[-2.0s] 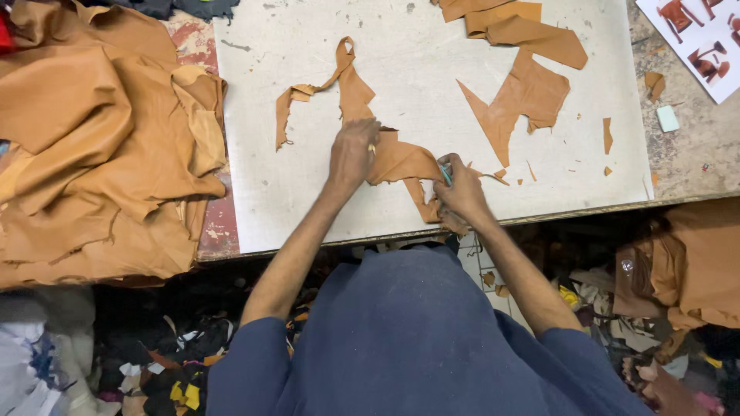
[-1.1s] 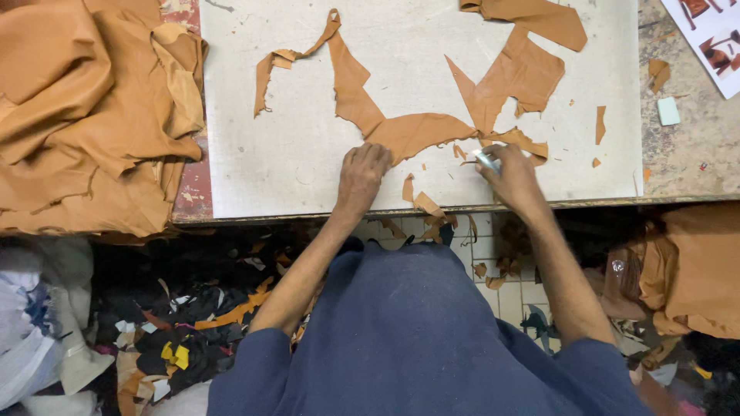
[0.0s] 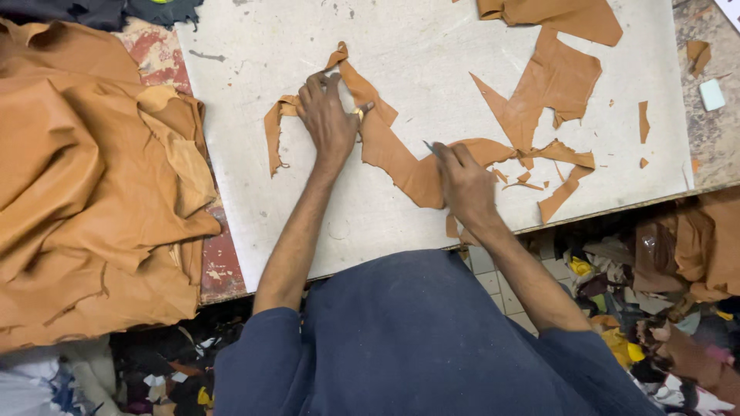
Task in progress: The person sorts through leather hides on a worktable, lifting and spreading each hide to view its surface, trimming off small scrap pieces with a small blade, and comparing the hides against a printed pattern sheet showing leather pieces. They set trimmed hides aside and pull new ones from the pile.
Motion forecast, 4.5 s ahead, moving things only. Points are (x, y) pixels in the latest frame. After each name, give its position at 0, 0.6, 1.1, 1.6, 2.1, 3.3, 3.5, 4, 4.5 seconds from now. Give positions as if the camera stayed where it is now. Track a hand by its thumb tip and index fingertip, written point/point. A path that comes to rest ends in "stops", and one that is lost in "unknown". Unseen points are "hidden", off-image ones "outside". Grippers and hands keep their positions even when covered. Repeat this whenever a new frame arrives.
blue utility knife: (432, 149) (452, 181) (466, 206) (360, 130) hidden (529, 24) (453, 115) (477, 86) (603, 77)
long ragged tan leather offcut: (399, 165) (385, 156) (398, 159) (377, 112) (399, 165) (345, 72) (327, 56) (324, 80) (453, 166)
leaf-shaped tan leather piece: hidden hidden hidden hidden hidden (413, 81) (439, 68) (439, 68) hidden
curved tan leather piece: hidden hidden hidden hidden hidden (400, 154) (400, 154) (448, 118) outside
left hand: (368, 109)/(336, 79) (361, 87)/(352, 83) (356, 79)/(350, 73) (363, 80)/(353, 76) (356, 86)/(351, 78) (335, 75)/(338, 70) (321, 58)/(322, 62) (401, 111)/(399, 101) (494, 238)/(517, 234)
right hand: (440, 161)/(437, 144) (396, 128)/(386, 111) (475, 220)/(472, 207) (376, 146)/(369, 135) (481, 225)/(460, 212) (467, 59)/(461, 52) (454, 126)/(461, 112) (470, 99)/(471, 101) (580, 87)/(601, 76)

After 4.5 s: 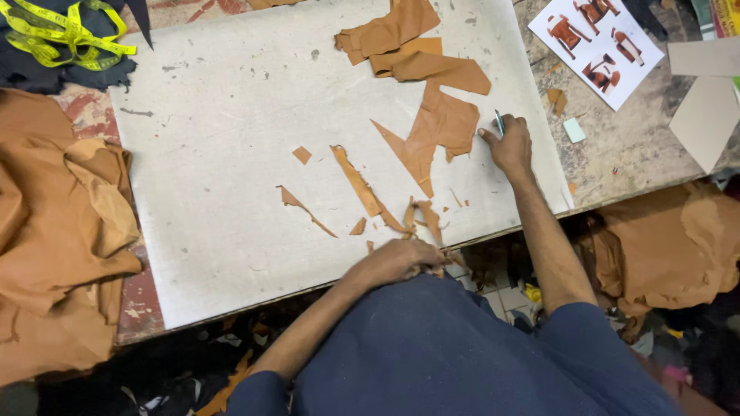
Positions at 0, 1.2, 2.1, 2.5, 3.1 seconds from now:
blue utility knife: (499, 122) (523, 84) stops
large tan leather hide: (46, 220) (46, 220) (46, 220) (31, 212) (203, 178)
left hand: (418, 265)/(437, 260) (268, 209)/(213, 215) (376, 237)/(375, 219) (41, 242)/outside outside
right hand: (479, 131)/(495, 121) (452, 300)/(425, 290) (433, 143)/(433, 118) (285, 235)/(275, 230) (223, 211)/(199, 124)

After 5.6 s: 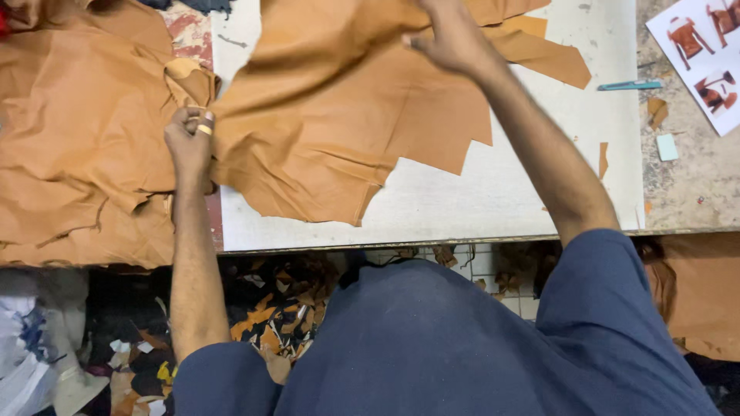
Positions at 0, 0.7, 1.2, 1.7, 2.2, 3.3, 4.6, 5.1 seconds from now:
blue utility knife: (630, 86) (630, 86) (630, 86) (630, 86) (630, 86) (630, 86) (488, 149) (482, 129)
large tan leather hide: (341, 98) (359, 97) (352, 109) (362, 86) (343, 65) (348, 134) (333, 120) (333, 120)
left hand: (211, 109)/(210, 113) (254, 133)/(221, 128) (239, 171)/(237, 169) (247, 103)/(252, 88) (164, 96)/(156, 81) (416, 142)/(398, 105) (465, 102)/(471, 50) (472, 109)/(478, 55)
right hand: (410, 41)/(411, 17) (373, 197)/(393, 182) (384, 208)/(386, 213) (413, 151)/(405, 131) (410, 157)/(421, 109) (480, 134)/(489, 120) (485, 152)/(491, 129) (477, 130)/(481, 116)

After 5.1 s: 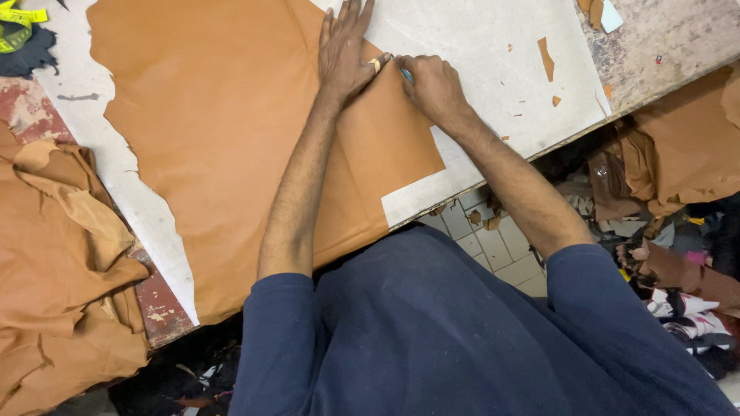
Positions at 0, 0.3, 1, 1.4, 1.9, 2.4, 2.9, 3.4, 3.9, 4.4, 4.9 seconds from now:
blue utility knife: (406, 74) (432, 125) (423, 146) (377, 81) (375, 87) (382, 94) (443, 206) (349, 112) (357, 122) (402, 145) (346, 79)
left hand: (387, 55)/outside (388, 54)/outside (332, 45)/(335, 13) (333, 44)/(337, 12) (334, 44)/(338, 13) (332, 44)/(334, 17) (334, 43)/(339, 12) (333, 39)/(338, 11) (333, 41)/(335, 23) (326, 36)/(330, 2) (308, 38)/outside
right hand: (401, 77)/(399, 60) (427, 131)/(423, 102) (429, 155)/(426, 138) (385, 96)/(383, 76) (382, 101)/(381, 83) (384, 102)/(382, 84) (447, 212)/(437, 192) (352, 121)/(350, 97) (358, 132)/(353, 109) (412, 156)/(399, 145) (359, 80)/(345, 79)

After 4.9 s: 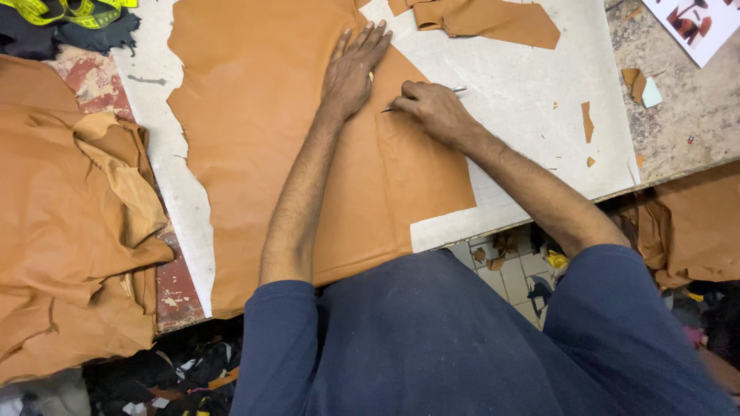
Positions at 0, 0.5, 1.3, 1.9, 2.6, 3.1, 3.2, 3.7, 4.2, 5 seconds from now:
blue utility knife: (399, 107) (501, 100) (451, 116) (566, 3) (428, 203) (579, 201) (581, 135) (474, 95) (557, 201) (526, 176)
large tan leather hide: (289, 144) (289, 144) (297, 132) (290, 138) (319, 178) (321, 295) (333, 260) (334, 182) (329, 188) (329, 188)
rectangular tan leather piece: hidden (442, 155) (431, 119) (522, 35) outside stops
left hand: (366, 63)/(387, 28) (402, 106)/(393, 86) (417, 86)/(430, 77) (413, 60)/(419, 44) (352, 24)/(340, 17) (42, 320)/(27, 322) (77, 266)/(66, 268) (221, 133)/(165, 108) (475, 173)/(456, 126) (442, 164)/(439, 120)
right hand: (409, 110)/(396, 107) (506, 115)/(505, 105) (434, 119)/(440, 117) (542, 11)/outside (391, 224)/(409, 174) (543, 224)/(535, 213) (548, 168)/(545, 152) (476, 107)/(479, 83) (555, 207)/(551, 198) (530, 191)/(531, 196)

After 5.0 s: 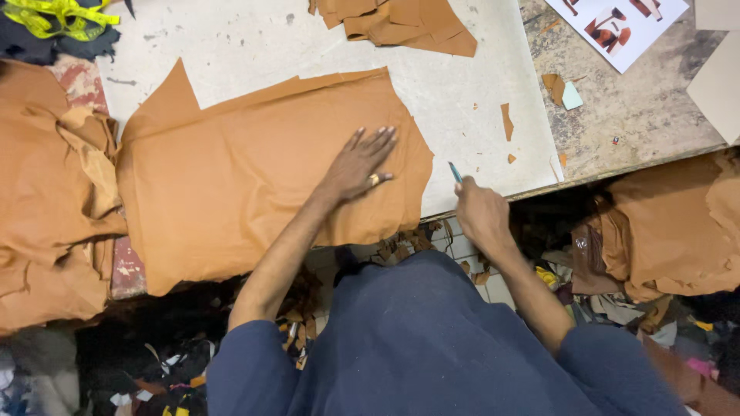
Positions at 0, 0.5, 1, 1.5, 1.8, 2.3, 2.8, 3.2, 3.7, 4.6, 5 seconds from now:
blue utility knife: (456, 173) (387, 70) (407, 127) (435, 183) (484, 266) (408, 170) (308, 85) (283, 91) (293, 90) (326, 139) (295, 112)
left hand: (383, 163)/(379, 123) (387, 64)/(369, 35) (388, 66)/(371, 36) (392, 77)/(385, 38) (324, 116)/(314, 78) (268, 91)/(254, 71) (267, 94)/(251, 91) (261, 91)/(251, 93) (258, 93)/(250, 94) (262, 93)/(254, 95) (272, 97)/(259, 96)
right hand: (458, 187)/(463, 193) (387, 75)/(390, 67) (407, 150)/(410, 148) (449, 208)/(451, 209) (499, 264)/(510, 267) (418, 179)/(420, 179) (313, 82)/(303, 79) (286, 88)/(279, 87) (296, 90)/(292, 88) (325, 141)/(328, 131) (293, 112)/(295, 104)

